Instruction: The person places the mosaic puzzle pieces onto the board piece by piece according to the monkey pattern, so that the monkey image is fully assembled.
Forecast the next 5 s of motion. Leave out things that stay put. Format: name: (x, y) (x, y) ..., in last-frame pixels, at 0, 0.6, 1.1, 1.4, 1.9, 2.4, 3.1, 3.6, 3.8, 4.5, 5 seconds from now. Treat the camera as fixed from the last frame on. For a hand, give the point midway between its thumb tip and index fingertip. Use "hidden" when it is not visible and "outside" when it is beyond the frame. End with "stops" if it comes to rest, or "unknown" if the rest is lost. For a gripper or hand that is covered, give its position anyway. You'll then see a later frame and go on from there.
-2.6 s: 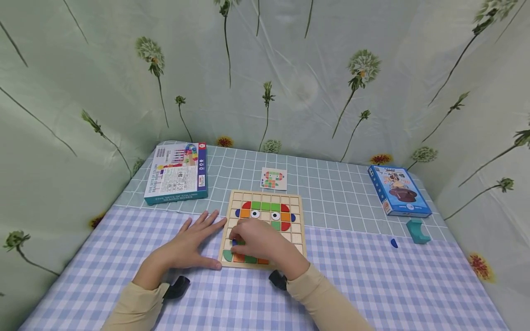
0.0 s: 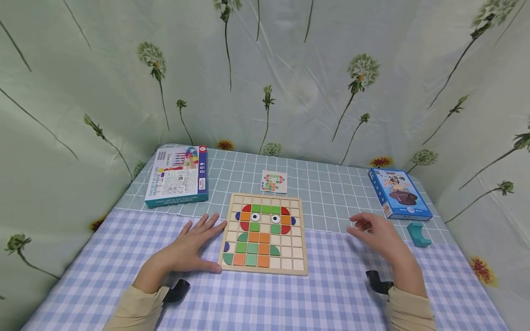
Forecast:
blue semicircle puzzle piece: (394, 246) (394, 245) (394, 245) (388, 246) (386, 246) (385, 246) (385, 242) (364, 234) (349, 229) (280, 219) (246, 227)
right hand: (348, 228) (390, 248) (395, 250) (393, 249) (385, 250) (386, 249) (383, 246) (362, 237) (346, 233) (277, 224) (241, 232)

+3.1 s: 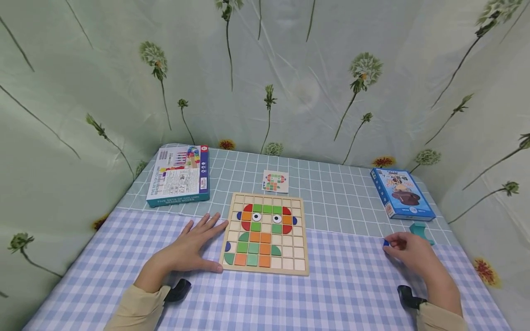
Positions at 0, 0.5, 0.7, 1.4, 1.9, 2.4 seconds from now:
blue semicircle puzzle piece: (387, 243) (366, 234) (351, 229) (281, 219) (247, 227) hidden
right hand: (385, 247) (364, 238) (348, 233) (278, 223) (242, 232) unknown

